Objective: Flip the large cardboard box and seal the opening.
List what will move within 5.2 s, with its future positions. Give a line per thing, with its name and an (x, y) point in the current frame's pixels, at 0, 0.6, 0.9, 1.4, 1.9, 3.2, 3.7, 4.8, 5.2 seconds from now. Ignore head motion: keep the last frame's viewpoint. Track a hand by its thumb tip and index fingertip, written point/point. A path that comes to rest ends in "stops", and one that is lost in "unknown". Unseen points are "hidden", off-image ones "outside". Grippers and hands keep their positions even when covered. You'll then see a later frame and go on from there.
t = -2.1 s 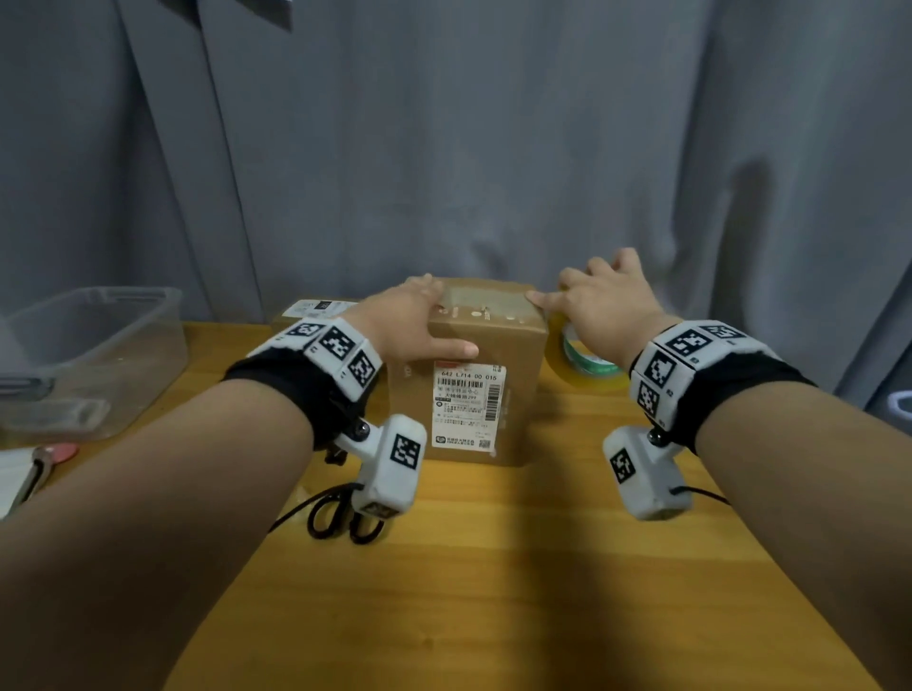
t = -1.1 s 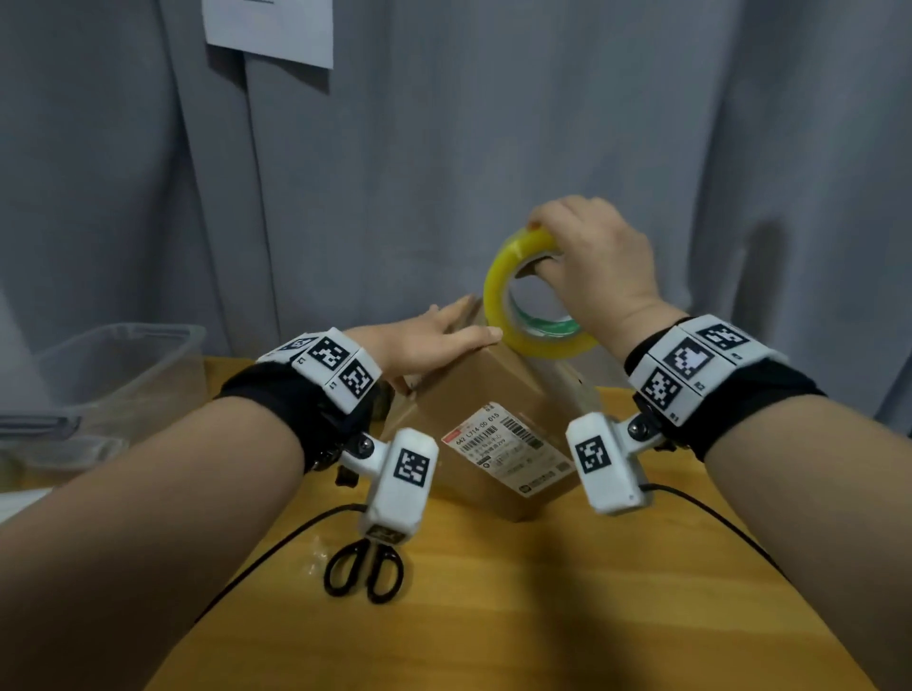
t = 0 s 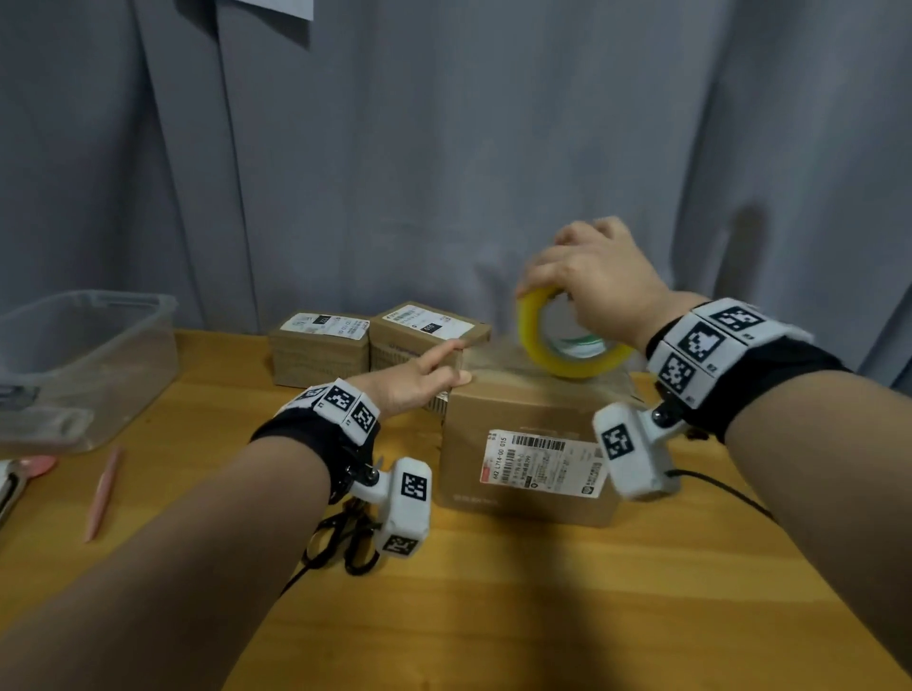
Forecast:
large cardboard box: (533, 439) (545, 454) (527, 447) (514, 455) (515, 445) (522, 447) (533, 448) (580, 427) (510, 423)
roll of yellowish packing tape: (574, 328) (600, 341) (584, 333) (566, 343) (643, 360) (670, 390) (678, 457) (652, 275) (535, 267)
left hand: (474, 375)/(467, 345) (560, 419)/(520, 358) (519, 420)/(502, 342) (512, 424)/(487, 361) (504, 427)/(486, 350) (554, 440)/(532, 358) (596, 454)/(569, 376) (608, 343)/(556, 329) (529, 309)/(507, 292)
right hand: (571, 290)/(518, 296) (561, 311)/(519, 318) (600, 282)/(552, 260) (585, 295)/(518, 284) (605, 321)/(568, 336) (630, 345)/(581, 350) (644, 403)/(593, 385) (639, 215)/(600, 192) (540, 213)/(482, 192)

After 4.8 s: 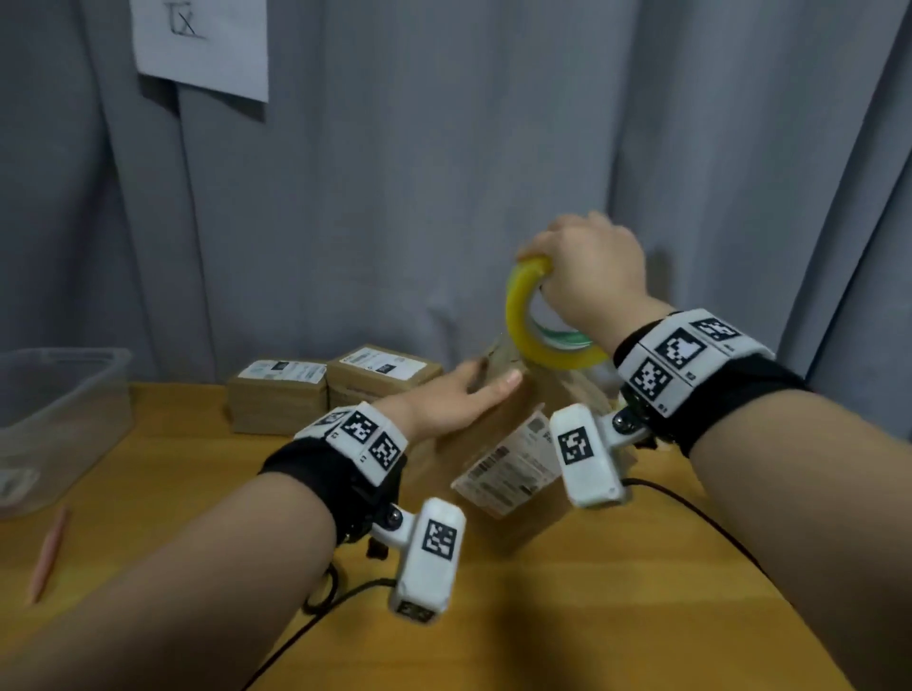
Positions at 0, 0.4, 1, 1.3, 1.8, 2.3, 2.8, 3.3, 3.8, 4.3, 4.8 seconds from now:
large cardboard box: (513, 449) (451, 449) (442, 447) (442, 454) (442, 449) (440, 445) (456, 445) (452, 442) (493, 496) (498, 490) (500, 496)
roll of yellowish packing tape: (561, 313) (464, 310) (505, 333) (512, 321) (489, 326) (569, 401) (560, 424) (560, 375) (449, 379) (544, 394) (538, 386)
left hand: (526, 372)/(491, 362) (460, 347)/(445, 332) (392, 378)/(392, 346) (396, 377)/(404, 369) (446, 424)/(433, 354) (443, 426)/(428, 354) (531, 417)/(511, 369) (479, 389)/(450, 350) (443, 428)/(431, 394) (447, 426)/(443, 394) (491, 460)/(468, 402)
right hand: (545, 265)/(514, 246) (464, 266)/(415, 249) (471, 334)/(474, 354) (468, 360)/(472, 367) (515, 296)/(476, 269) (568, 354)/(514, 353) (549, 381)/(510, 365) (571, 340)/(545, 313) (442, 336)/(401, 320) (506, 373)/(479, 384) (513, 350)/(465, 349)

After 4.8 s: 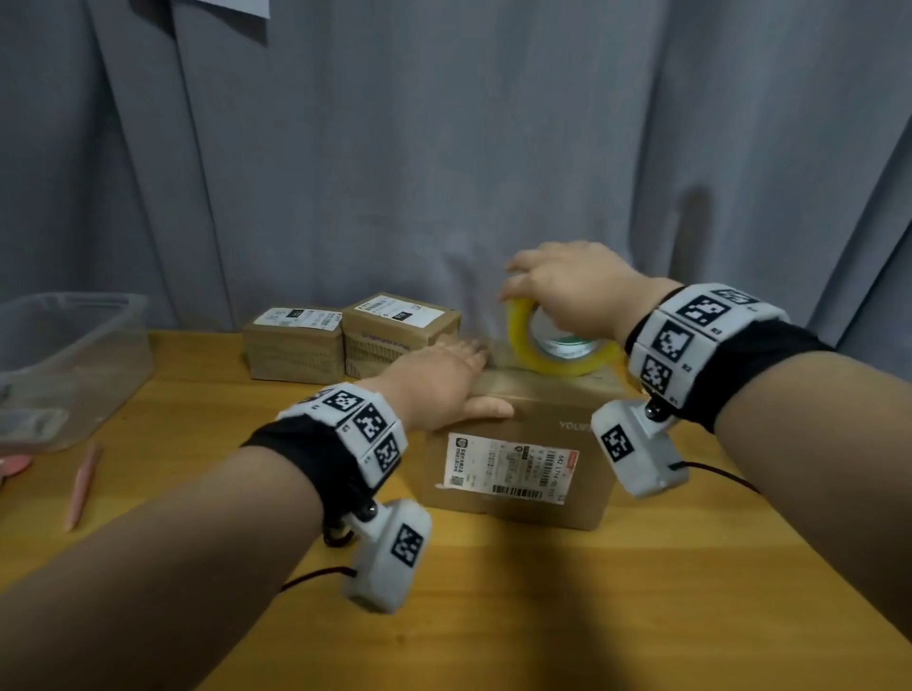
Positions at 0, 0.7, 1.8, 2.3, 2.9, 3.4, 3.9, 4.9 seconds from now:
large cardboard box: (522, 442) (478, 455) (493, 471) (475, 422) (463, 421) (472, 428) (484, 414) (542, 407)
roll of yellowish packing tape: (564, 331) (577, 342) (657, 444) (612, 402) (603, 471) (603, 507) (579, 562) (536, 660)
left hand: (513, 405)/(489, 348) (472, 421)/(461, 347) (522, 465)/(509, 358) (481, 418)/(480, 330) (491, 419)/(480, 341) (518, 409)/(519, 369) (549, 379)/(522, 381) (344, 507)/(315, 509)
right hand: (539, 291)/(487, 291) (558, 283)/(496, 291) (612, 339)/(534, 345) (581, 344)/(507, 333) (533, 416)/(519, 375) (533, 397)/(525, 379) (524, 452)/(558, 426) (411, 459)/(397, 456)

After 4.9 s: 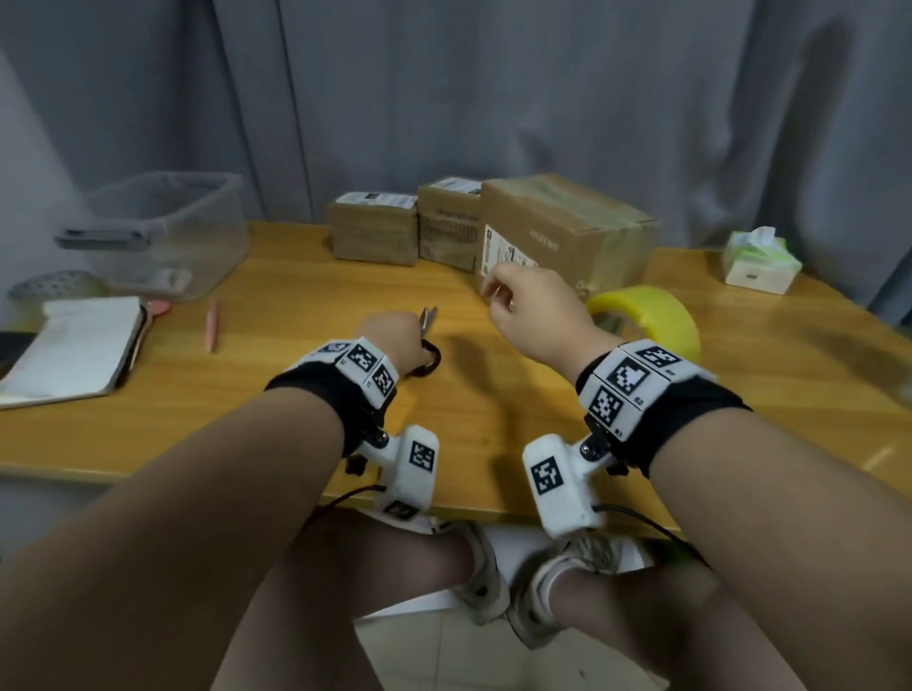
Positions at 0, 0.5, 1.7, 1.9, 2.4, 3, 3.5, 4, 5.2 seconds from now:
roll of yellowish packing tape: (648, 328) (648, 328) (616, 321) (614, 320) (547, 285) (572, 273) (575, 277) (564, 277) (532, 279)
black-handled scissors: (426, 342) (531, 193) (624, 196) (622, 201) (623, 195) (642, 176) (755, 235) (686, 206) (669, 190)
left hand: (428, 352)/(403, 352) (542, 197)/(538, 184) (595, 262)/(586, 275) (579, 267)/(592, 272) (589, 238)/(567, 268) (597, 222)/(598, 242) (597, 230)/(598, 242) (590, 230)/(593, 248) (557, 230)/(559, 246)
right hand: (495, 296)/(482, 296) (542, 225)/(534, 210) (602, 227)/(633, 198) (604, 228)/(628, 202) (609, 216)/(633, 197) (611, 201)/(640, 193) (744, 219)/(698, 315) (670, 199)/(645, 287) (636, 230)/(646, 253)

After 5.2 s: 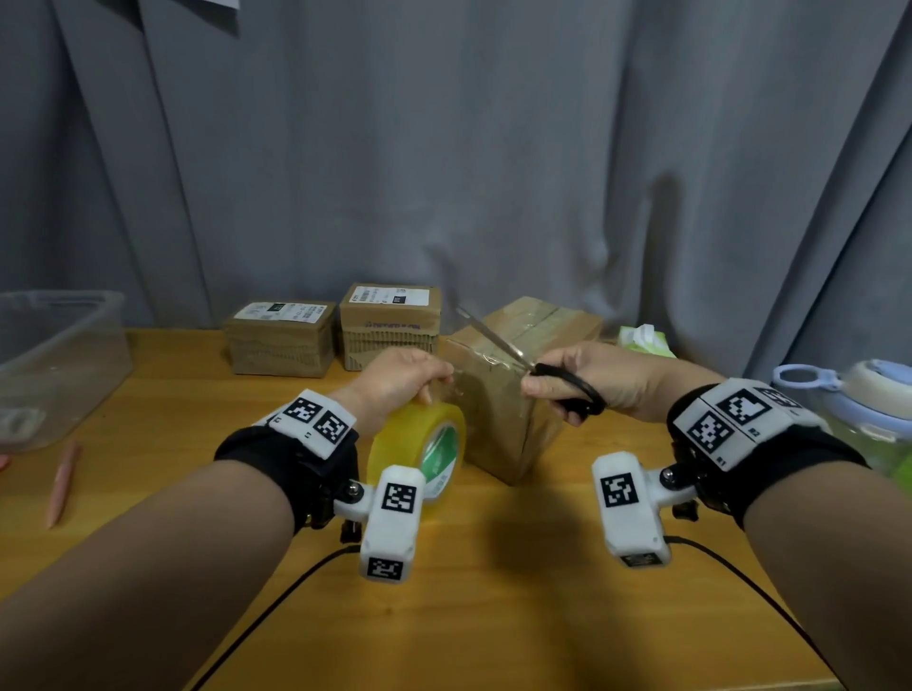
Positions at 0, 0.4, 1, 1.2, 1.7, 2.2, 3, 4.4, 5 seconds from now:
large cardboard box: (516, 385) (516, 385) (516, 385) (516, 385) (516, 385) (516, 385) (516, 385) (562, 367) (509, 380)
roll of yellowish packing tape: (418, 453) (357, 464) (365, 487) (340, 495) (361, 490) (375, 477) (356, 457) (292, 428) (292, 428)
black-handled scissors: (536, 370) (445, 465) stops
left hand: (453, 366)/(456, 381) (369, 363)/(377, 374) (381, 402)/(388, 409) (372, 386)/(370, 389) (377, 409)/(391, 363) (400, 424)/(398, 403) (384, 419)/(376, 413) (515, 365)/(525, 342) (501, 316)/(504, 300)
right hand: (519, 386)/(532, 399) (447, 484)/(468, 493) (366, 414)/(362, 395) (353, 426)/(372, 408) (367, 392)/(371, 393) (389, 371)/(397, 375) (409, 399)/(422, 411) (523, 352)/(581, 344) (538, 379)/(542, 313)

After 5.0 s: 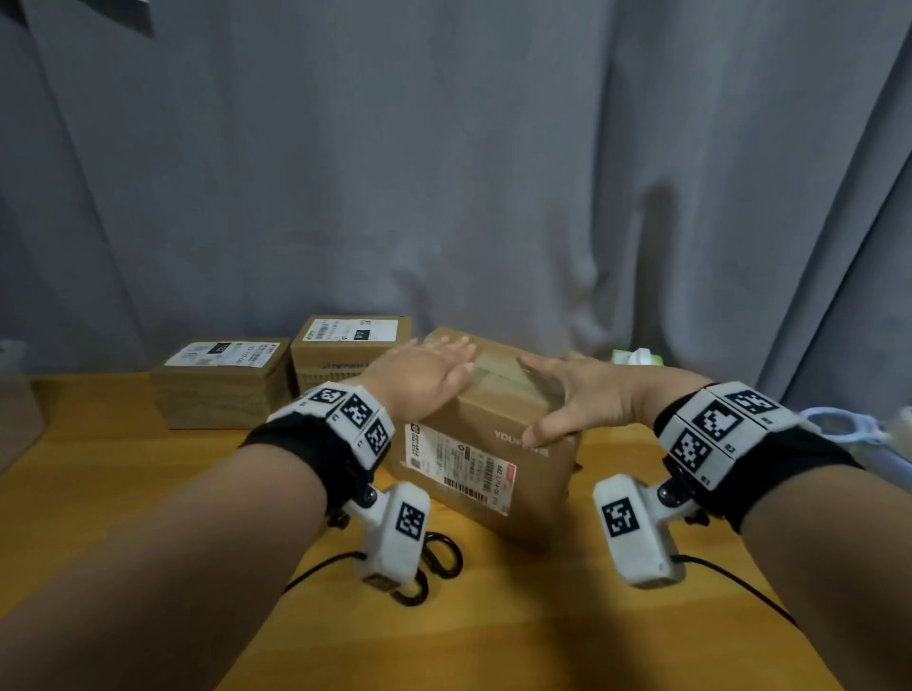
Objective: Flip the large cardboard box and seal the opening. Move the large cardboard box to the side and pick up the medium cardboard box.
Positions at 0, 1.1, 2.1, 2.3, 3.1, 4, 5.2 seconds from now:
large cardboard box: (487, 439) (509, 382) (522, 376) stops
black-handled scissors: (428, 556) (428, 556) (428, 556) (428, 556) (446, 589) outside outside
medium cardboard box with torn side: (351, 353) (351, 353) (353, 365) (361, 359) (345, 515) (431, 542) (410, 541)
left hand: (475, 362)/(479, 339) (445, 384)/(453, 347) (297, 343)/(295, 341) (285, 311)/(291, 340) (247, 463)/(252, 455) (364, 469)/(382, 482) (340, 507)/(341, 463)
right hand: (521, 441)/(524, 353) (547, 365)/(541, 355) (383, 345)/(404, 350) (414, 402)/(435, 334) (435, 595)/(439, 582) (503, 519)/(466, 470) (449, 505)/(459, 479)

